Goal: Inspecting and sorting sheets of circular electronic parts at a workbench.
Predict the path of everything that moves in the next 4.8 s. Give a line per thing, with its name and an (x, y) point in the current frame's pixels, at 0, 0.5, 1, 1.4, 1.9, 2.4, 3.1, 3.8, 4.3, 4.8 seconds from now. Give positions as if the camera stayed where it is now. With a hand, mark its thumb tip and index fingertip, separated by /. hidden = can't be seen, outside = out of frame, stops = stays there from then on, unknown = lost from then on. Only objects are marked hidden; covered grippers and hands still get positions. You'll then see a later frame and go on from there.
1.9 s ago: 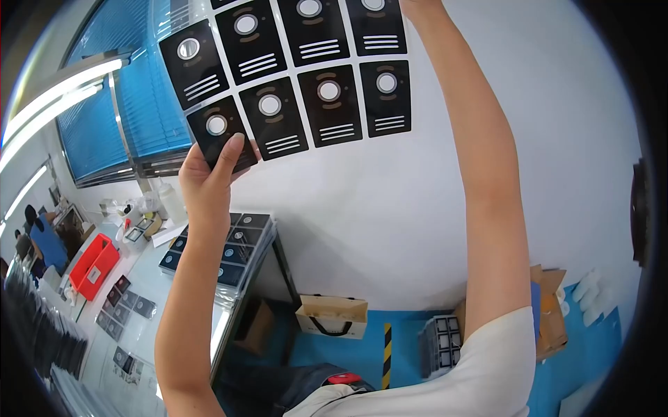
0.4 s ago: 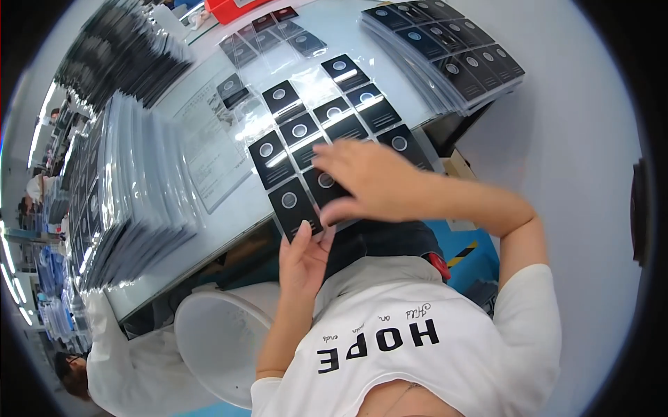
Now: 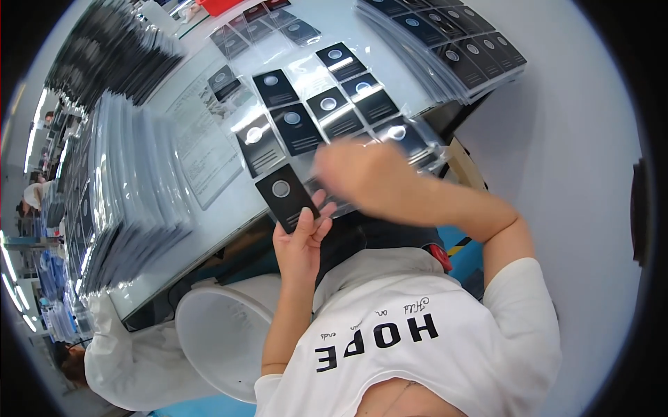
black panel with round window: (341, 134) (365, 62) (385, 3) outside hidden hidden hidden hidden hidden hidden
black panel with round window: (363, 150) (360, 159) outside outside hidden hidden hidden hidden hidden hidden
left hand: (305, 213)/(303, 197) (346, 204)/(346, 181) (350, 195)/(347, 170) (348, 222)/(352, 189) (327, 215)/(343, 197) (327, 254)/(338, 223) (318, 252)/(330, 230) (269, 209)/(303, 220) (294, 215)/(314, 231) (286, 201)/(313, 217)
right hand: (338, 172)/(333, 142) (367, 202)/(362, 170) outside outside outside (322, 27)/(302, 17) (396, 102)/(395, 57) (369, 86)/(368, 52) stops

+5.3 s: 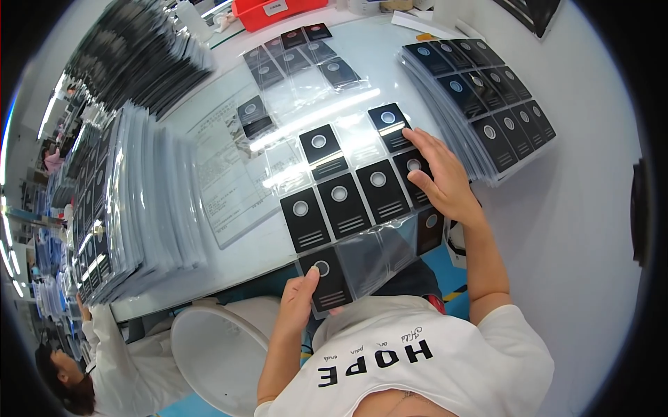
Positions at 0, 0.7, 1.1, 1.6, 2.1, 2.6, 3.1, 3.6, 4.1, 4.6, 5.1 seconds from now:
clear sheet with a grid of black panels: (364, 198) (365, 199) (356, 198) (354, 199) (345, 193) (344, 186) (345, 194) stops
nearly empty clear plastic backing sheet: (295, 89) (295, 89) (295, 89) (295, 89) (295, 89) (295, 89) (295, 89) (295, 89) (295, 89) (295, 74) (289, 48)
left hand: (310, 270)/(336, 285) (311, 268)/(336, 282) (292, 259)/(315, 266) (303, 268)/(316, 283) (295, 261)/(310, 276) (296, 275)/(297, 297) (287, 150)/(283, 171) (228, 88)/(236, 94) (203, 100)/(210, 101) (207, 95)/(213, 96) (233, 101)/(223, 93)

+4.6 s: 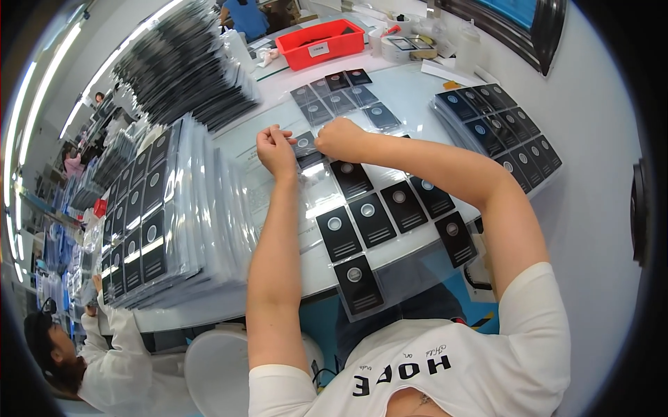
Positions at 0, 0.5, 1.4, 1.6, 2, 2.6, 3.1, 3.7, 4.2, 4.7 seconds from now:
nearly empty clear plastic backing sheet: (342, 117) (335, 95) (295, 160) (287, 160) (303, 153) (320, 145) (355, 148) (332, 118) (273, 101) (286, 118)
black panel with round window: hidden hidden hidden hidden (328, 98) (353, 85) (383, 73) (363, 72) (401, 62) (383, 162)
black panel with round window: hidden hidden hidden hidden hidden hidden hidden hidden (303, 86) (248, 97)
left hand: (273, 126)/(277, 128) (306, 134)/(298, 125) (254, 139)/(298, 119) (253, 135)/(286, 114) (268, 131)/(326, 110) (245, 136)/(320, 108) (297, 137)/(340, 115) (320, 117)/(333, 116) (262, 130)/(272, 121) (249, 130)/(257, 121)
right hand: (329, 149)/(331, 147) (344, 71)/(347, 65) (285, 222)/(266, 205) (295, 145)/(285, 116) (339, 126)/(325, 85) (359, 116)/(343, 59) (393, 100)/(377, 33) (362, 92)/(352, 56) (402, 89)/(385, 55) (402, 182)/(376, 142)

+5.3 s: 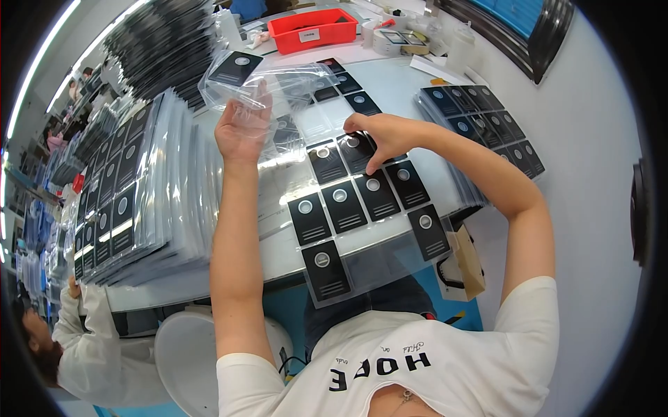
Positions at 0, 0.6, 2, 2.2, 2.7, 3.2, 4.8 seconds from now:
nearly empty clear plastic backing sheet: (266, 96) (266, 96) (256, 91) (260, 87) (272, 70) (258, 78) hidden
black panel with round window: (235, 68) (238, 67) (242, 59) (248, 60) (295, 58) (290, 65) (317, 87)
left hand: (229, 101)/(238, 94) (232, 100)/(241, 89) (229, 101)/(237, 90) (236, 94)/(244, 89) (254, 99)/(259, 103) (254, 97)/(260, 99) outside

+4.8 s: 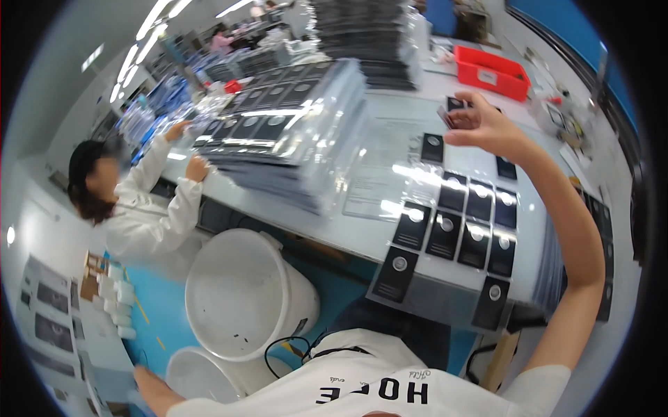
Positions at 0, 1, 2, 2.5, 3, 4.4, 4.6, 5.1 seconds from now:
black panel with round window: (457, 113) (429, 172) (415, 178) (414, 176) hidden (416, 179) stops
left hand: (171, 345)/(178, 333) (396, 147)/(395, 145) (393, 156)/(391, 152) (392, 156)/(390, 153) (393, 157)/(390, 155) (388, 156)/(389, 147) (397, 146)/(395, 138) (424, 130)/(415, 126)
right hand: (449, 137)/(455, 97) (428, 196)/(430, 152) (405, 195)/(405, 157) (404, 194)/(404, 157) unknown

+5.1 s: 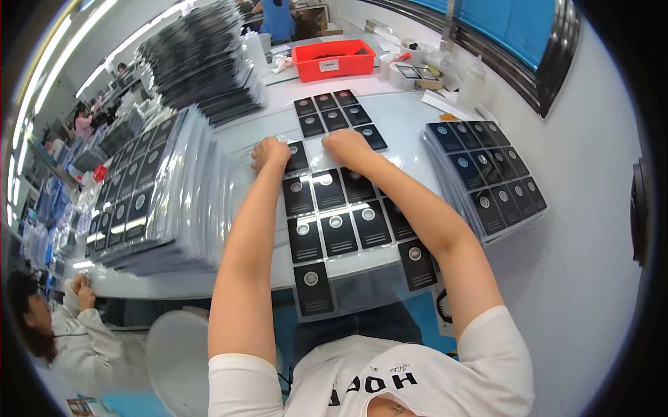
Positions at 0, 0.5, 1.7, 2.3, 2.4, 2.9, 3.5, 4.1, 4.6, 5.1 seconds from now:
black panel with round window: (295, 156) (289, 156) (268, 135) (270, 131) (288, 109) (333, 98) (369, 158) (326, 254) stops
clear plastic backing film: (316, 152) (320, 153) (278, 148) (276, 149) (281, 138) (304, 142) hidden hidden hidden hidden
left hand: (281, 147)/(271, 147) (285, 135)/(277, 137) (249, 134)/(257, 138) (249, 140)/(252, 144) (262, 134)/(264, 137) (310, 159)/(300, 159) (318, 162)/(310, 162) (318, 151)/(318, 146) (312, 153)/(313, 150) (312, 154)/(311, 151)
right hand: (333, 147)/(332, 148) (338, 149)/(336, 148) (282, 132)/(287, 117) (255, 142)/(264, 114) (288, 103)/(287, 95) (311, 97)/(322, 86) (371, 176)/(371, 130) (333, 269)/(327, 228) (325, 271)/(318, 235) (322, 272)/(313, 236)

